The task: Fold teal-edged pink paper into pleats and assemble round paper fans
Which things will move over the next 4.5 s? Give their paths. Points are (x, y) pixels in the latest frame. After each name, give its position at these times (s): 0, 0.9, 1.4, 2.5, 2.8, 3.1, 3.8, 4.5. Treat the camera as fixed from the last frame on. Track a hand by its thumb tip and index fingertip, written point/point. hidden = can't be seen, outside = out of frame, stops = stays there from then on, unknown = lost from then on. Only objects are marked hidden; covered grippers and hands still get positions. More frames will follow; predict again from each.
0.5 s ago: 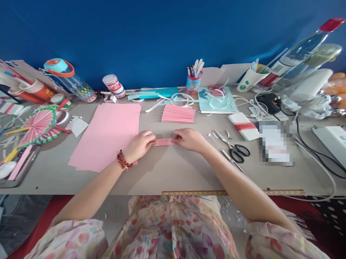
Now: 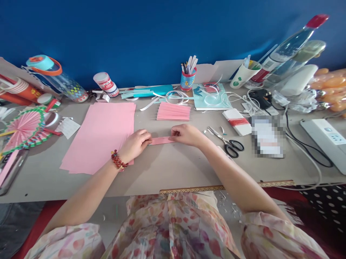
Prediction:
pink pleated paper strip with teal edges: (162, 140) (163, 139) (164, 140) (165, 142) (165, 143) (166, 145) (166, 148) (162, 147)
left hand: (150, 139)/(151, 143) (151, 140)/(151, 143) (151, 140)/(153, 141) (151, 153)/(157, 142) (156, 143)/(160, 138) (158, 144)/(160, 144) (160, 151)/(159, 153) (153, 144)/(150, 148)
right hand: (172, 138)/(175, 138) (173, 137)/(179, 138) (173, 137)/(178, 133) (175, 141)/(178, 136) (177, 142)/(176, 138) (179, 143)/(178, 144) (175, 151)/(174, 153) (171, 145)/(174, 146)

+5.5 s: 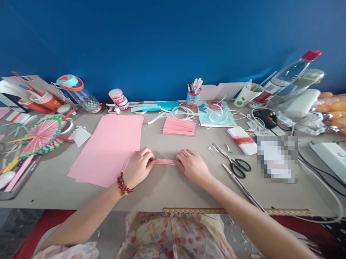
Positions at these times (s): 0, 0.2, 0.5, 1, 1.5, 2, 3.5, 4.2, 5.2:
pink pleated paper strip with teal edges: (165, 162) (167, 162) (165, 161) (165, 162) (165, 162) (165, 162) (167, 161) (178, 162) (179, 162)
left hand: (157, 160)/(154, 162) (157, 160)/(154, 162) (155, 158)/(154, 161) (155, 157)/(152, 161) (154, 157)/(153, 161) (154, 157)/(153, 161) (155, 181)/(160, 159) unknown
right hand: (176, 160)/(179, 162) (175, 160)/(179, 162) (176, 160)/(179, 162) (176, 160)/(179, 162) (176, 160)/(179, 162) (175, 160)/(179, 162) (175, 160)/(179, 162) (191, 163)/(190, 165) (193, 162)/(193, 165)

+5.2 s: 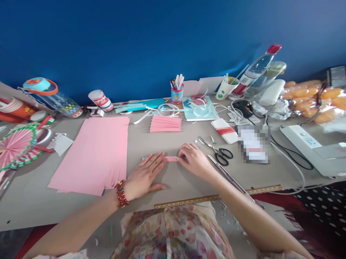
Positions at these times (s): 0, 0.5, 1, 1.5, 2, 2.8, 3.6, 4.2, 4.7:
pink pleated paper strip with teal edges: (167, 158) (167, 158) (168, 158) (166, 158) (164, 160) (164, 157) (166, 158) (164, 159) (156, 159)
pink accordion-folded sheet with teal edges: (166, 124) (166, 124) (166, 124) (166, 124) (166, 124) (166, 124) (166, 124) (161, 128) (141, 135)
right hand: (180, 156)/(181, 159) (175, 169)/(169, 158) (183, 168)/(175, 159) (183, 168)/(176, 156) (178, 161)/(176, 160) (178, 155)/(177, 158) (174, 133)/(174, 115) (175, 130)/(173, 132) (159, 146)/(156, 148)

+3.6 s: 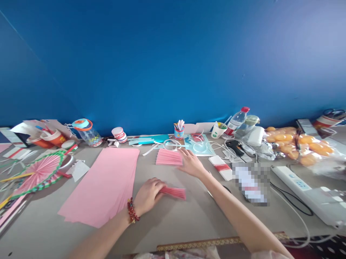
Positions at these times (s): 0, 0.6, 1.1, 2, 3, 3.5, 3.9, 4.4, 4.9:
pink pleated paper strip with teal edges: (170, 191) (168, 192) (163, 191) (164, 184) (163, 187) (165, 185) (163, 185) stops
pink accordion-folded sheet with teal edges: (169, 158) (166, 162) (152, 169) (152, 177) (156, 178) (156, 178) (155, 176) (153, 178) (154, 181)
left hand: (164, 192)/(167, 188) (165, 194)/(166, 185) (158, 176)/(160, 175) (159, 183)/(159, 182) (158, 180)/(160, 180) (158, 178)/(159, 180) (159, 178)/(159, 179) (157, 180)/(157, 177) (158, 184)/(156, 181)
right hand: (177, 167)/(177, 151) (178, 164)/(176, 166) (166, 179)/(163, 181) (171, 183)/(170, 185) (166, 182)/(160, 182) (166, 180)/(160, 180) (163, 179)/(158, 180) (163, 184)/(157, 183) (163, 185)/(162, 186)

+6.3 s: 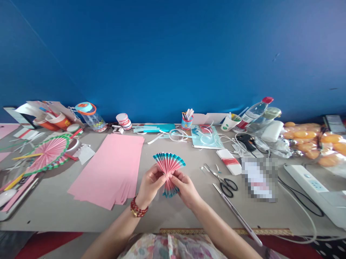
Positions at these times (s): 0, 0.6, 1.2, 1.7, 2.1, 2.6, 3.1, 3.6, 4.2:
pink pleated paper strip with teal edges: (170, 175) (170, 174) (171, 174) (174, 186) (175, 186) (172, 191) (172, 192) (164, 176) (169, 180)
pink accordion-folded sheet with teal edges: (167, 173) (168, 172) (168, 171) (172, 184) (173, 185) (171, 189) (170, 190) (162, 174) (168, 179)
left hand: (169, 173)/(171, 169) (168, 173)/(169, 172) (169, 173)/(171, 171) (173, 186)/(176, 182) (174, 184)/(173, 171) (172, 181)/(175, 179) (167, 176)/(167, 178) (150, 166)/(152, 160) (164, 179)/(166, 181)
right hand: (170, 174)/(167, 174) (170, 170)/(167, 168) (170, 170)/(168, 169) (172, 182)/(169, 176) (173, 179)/(175, 178) (171, 185)/(176, 186) (168, 186)/(170, 186) (173, 182)/(172, 186) (172, 180)/(176, 181)

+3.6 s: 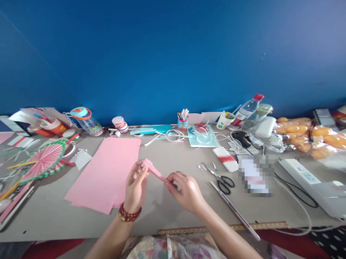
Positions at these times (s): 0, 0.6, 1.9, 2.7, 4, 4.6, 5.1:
pink pleated paper strip with teal edges: (160, 176) (165, 180) (164, 198) (160, 199) (160, 197) (156, 199) (157, 198)
pink accordion-folded sheet with teal edges: (158, 175) (164, 180) (163, 198) (159, 199) (158, 197) (155, 199) (156, 198)
black-handled scissors: (219, 178) (219, 178) (219, 178) (219, 178) (203, 184) (191, 195) (189, 194)
left hand: (145, 167)/(147, 162) (160, 180)/(163, 181) (172, 182)/(172, 187) (174, 179)/(176, 184) (174, 176)/(177, 184) (175, 178)/(176, 190) (176, 178)/(176, 190)
right hand: (169, 182)/(169, 186) (168, 180)/(172, 181) (176, 184)/(177, 184) (174, 179)/(176, 182) (205, 190)/(203, 190) (191, 207)/(196, 204) (191, 205)/(195, 204)

